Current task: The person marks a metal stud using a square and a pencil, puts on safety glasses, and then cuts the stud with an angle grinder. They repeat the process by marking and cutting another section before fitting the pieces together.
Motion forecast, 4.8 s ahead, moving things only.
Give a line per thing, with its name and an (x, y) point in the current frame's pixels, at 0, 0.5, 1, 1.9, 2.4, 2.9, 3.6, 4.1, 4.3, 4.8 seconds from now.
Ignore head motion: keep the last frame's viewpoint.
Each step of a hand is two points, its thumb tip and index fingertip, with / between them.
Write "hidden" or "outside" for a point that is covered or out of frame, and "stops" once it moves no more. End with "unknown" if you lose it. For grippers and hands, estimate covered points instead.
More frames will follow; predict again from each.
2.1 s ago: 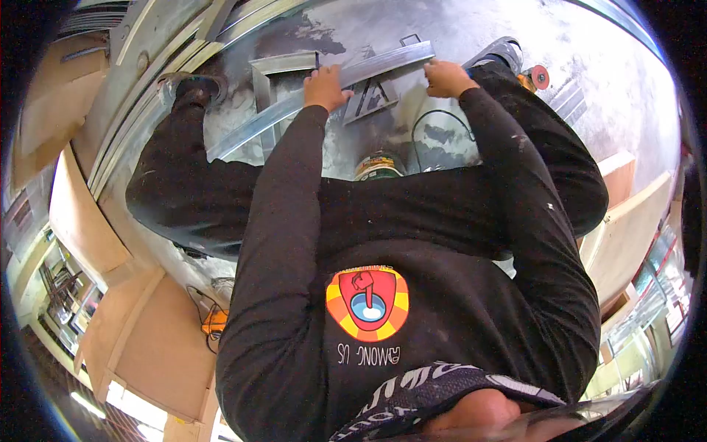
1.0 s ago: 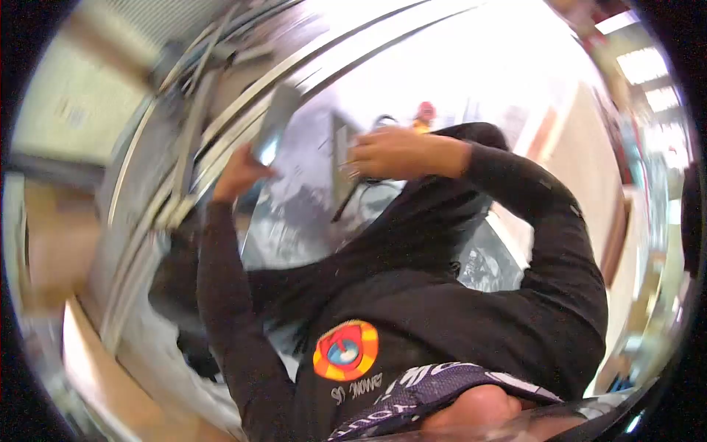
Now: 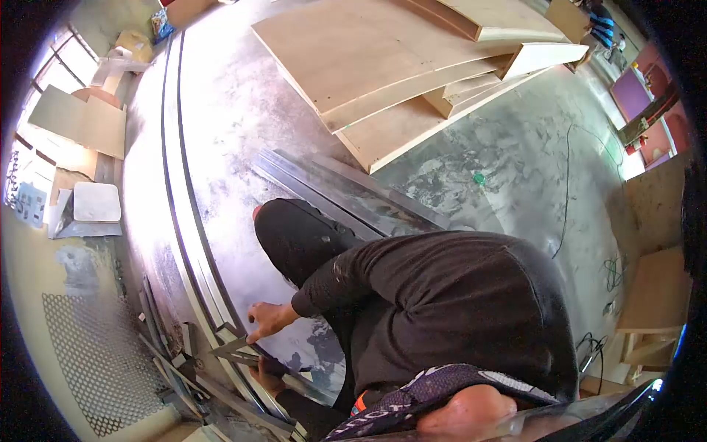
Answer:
metal stud (square tube): (260, 357) (269, 357) (266, 368) (279, 357) stops
triangular metal square: (234, 350) (241, 354) (242, 365) (263, 361) stops
left hand: (259, 358)/(252, 354) (272, 362)/(259, 354) (282, 359)/(266, 360) (298, 356)/(282, 362) stops
right hand: (253, 344)/(252, 325) (256, 355)/(251, 346) (261, 361)/(254, 353) (258, 334)/(257, 334) (271, 342)/(258, 335) stops

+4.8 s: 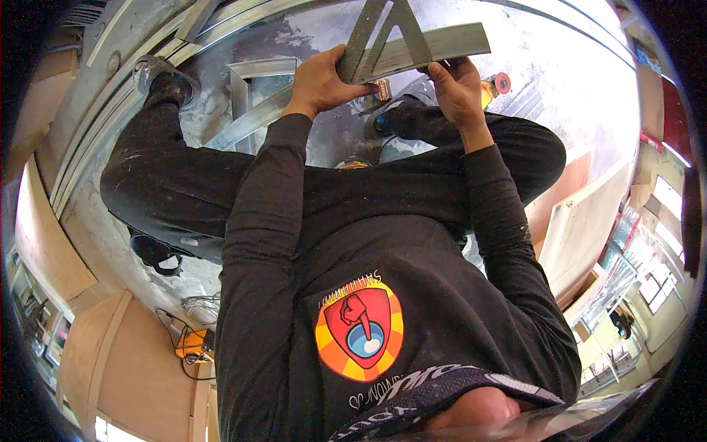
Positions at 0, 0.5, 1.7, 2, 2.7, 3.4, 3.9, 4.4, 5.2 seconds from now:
metal stud (square tube): (389, 59) (388, 59) (396, 71) (396, 69) (383, 63) (389, 64) (393, 64) (384, 56) (346, 61)
triangular metal square: (383, 39) (383, 39) (391, 48) (391, 48) (384, 43) (384, 35) (388, 33) (383, 22) (354, 18)
left hand: (376, 90)/(354, 53) (377, 89)/(355, 57) (379, 96)/(359, 72) (377, 95)/(361, 70) (365, 92)/(353, 66) (376, 79)/(359, 62) (381, 78)/(361, 62) (375, 72)/(355, 59) (337, 59)/(332, 56)
right hand: (431, 65)/(434, 48) (432, 64)/(434, 50) (444, 72)/(443, 61) (441, 68)/(441, 59) (484, 47)/(459, 33) (489, 51)/(463, 30) (491, 51)/(469, 36) (608, 190)/(624, 151) (601, 234)/(606, 232)

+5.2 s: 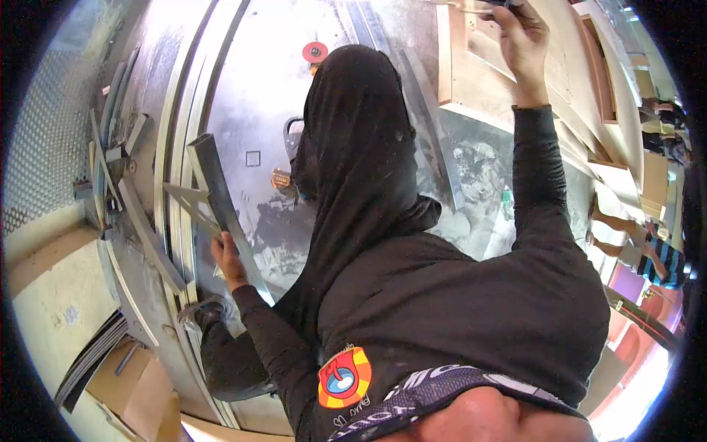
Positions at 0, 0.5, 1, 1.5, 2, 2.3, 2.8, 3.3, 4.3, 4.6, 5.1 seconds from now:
triangular metal square: (197, 206) (202, 207) (190, 213) (203, 216) (197, 220) (193, 220) (199, 214) (192, 219) (184, 225) (189, 227) (198, 235)
black-framed safety glasses: (481, 7) (524, 23) (524, 17) (524, 17) (524, 17) (524, 17) (524, 17) (518, 12) (391, 97) (393, 99) hidden
left hand: (223, 232)/(224, 227) (229, 228)/(234, 229) (220, 231)/(224, 229) (234, 234)/(229, 226) (237, 236)/(234, 235) (230, 238)/(222, 232) (240, 234)/(234, 230) (228, 236)/(218, 234) (223, 243)/(214, 235) (226, 245)/(218, 241) (233, 233)/(224, 232)
right hand: (499, 11)/outside (493, 30)/(507, 19) (206, 212)/(220, 170) (217, 229)/(215, 193) (217, 234)/(218, 197) (214, 233)/(208, 201) (218, 223)/(211, 194) outside (377, 115)/(379, 110) (379, 120)/(381, 116) (318, 14)/(320, 1)

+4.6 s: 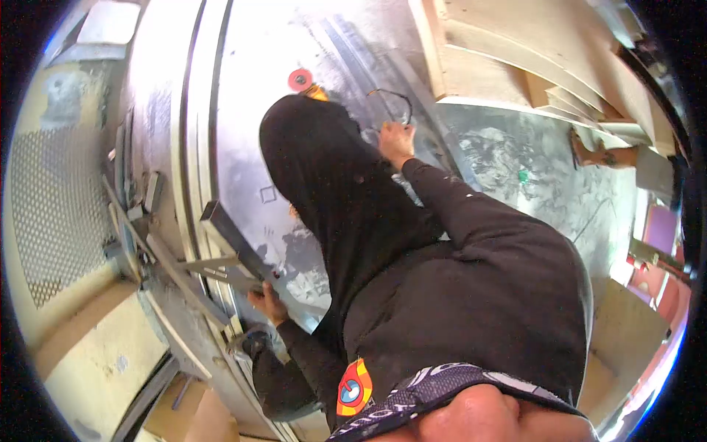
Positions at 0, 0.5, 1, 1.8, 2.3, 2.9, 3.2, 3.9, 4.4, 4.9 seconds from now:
metal stud (square tube): (260, 271) (252, 264) (254, 256) (250, 248) (250, 249) (250, 249) (252, 243) stops
triangular metal square: (226, 272) (238, 280) (226, 251) (225, 244) stops
small pencil: hidden hidden hidden hidden hidden hidden (257, 226) (238, 236) (254, 232) (232, 243)
left hand: (264, 282)/(256, 279) (269, 272)/(260, 272) (271, 265)/(265, 260) stops
right hand: (382, 135)/(383, 130) (290, 75)/(288, 59) (246, 252)/(241, 229) (242, 245)/(242, 227) (242, 242)/(241, 226) (243, 242)/(242, 226) (245, 221)/(241, 215) (242, 239)/(233, 232) (249, 235)/(244, 230) (235, 243)/(228, 239)

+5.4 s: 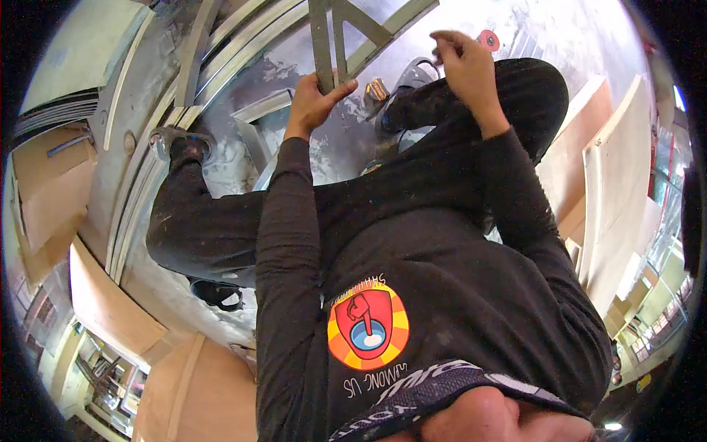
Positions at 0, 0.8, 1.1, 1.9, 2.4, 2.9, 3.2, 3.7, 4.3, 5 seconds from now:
metal stud (square tube): (356, 63) (357, 69) (359, 63) (362, 62) (364, 61) (370, 64) (371, 64) (368, 63) (362, 61) (349, 65)
triangular metal square: (342, 31) (348, 40) (348, 35) (349, 35) (351, 36) (356, 41) (359, 40) (355, 42) (348, 36) (335, 40)
small pencil: (436, 52) hidden hidden hidden (445, 32) (395, 32) (394, 31) (404, 43) hidden hidden
left hand: (355, 84)/(344, 81) (350, 90)/(339, 78) (356, 86)/(338, 70) (357, 84)/(341, 70) (365, 89)/(341, 75) (370, 91)/(346, 76) (372, 93)/(348, 77) (370, 93)/(346, 76) (364, 91)/(339, 77) (347, 91)/(324, 76)
right hand: (433, 40)/(430, 37) (427, 6)/(406, 10) (428, 4)/(401, 5) (428, 5)/(404, 6) (444, 35)/(438, 27) (400, 34)/(399, 29) (399, 36)/(397, 28) (406, 43)/(402, 37) (419, 24)/(418, 29) outside

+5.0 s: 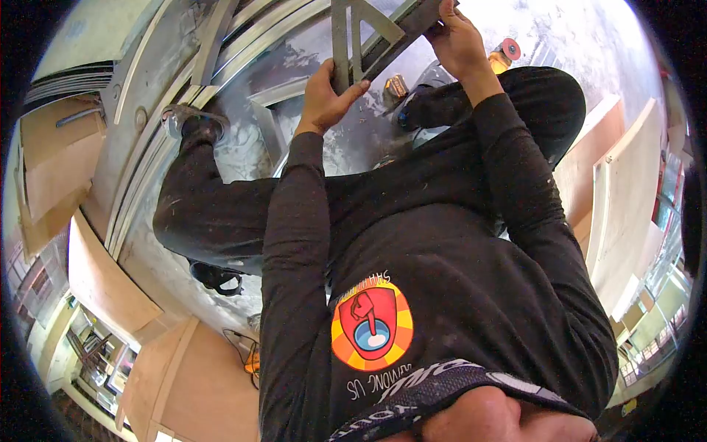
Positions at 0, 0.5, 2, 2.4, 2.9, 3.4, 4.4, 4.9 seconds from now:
metal stud (square tube): (372, 57) (369, 65) (374, 63) (379, 63) (384, 69) (383, 66) (379, 74) (384, 73)
triangular metal square: (360, 31) (358, 27) (362, 28) (366, 34) (372, 41) (372, 40) (370, 43) (374, 50)
left hand: (368, 83)/(345, 66) (365, 80)/(352, 68) (371, 86)/(361, 70) (379, 89)/(364, 72) (382, 92)/(366, 72) (383, 92)/(366, 72) (372, 93)/(360, 78) (379, 100)/(366, 80)
right hand: outside (458, 3)/outside (464, 6)/(431, 2) (441, 41)/(436, 28) (424, 39)/(420, 33) (428, 42)/(424, 36) (439, 19)/(431, 26) (439, 16)/(433, 22)

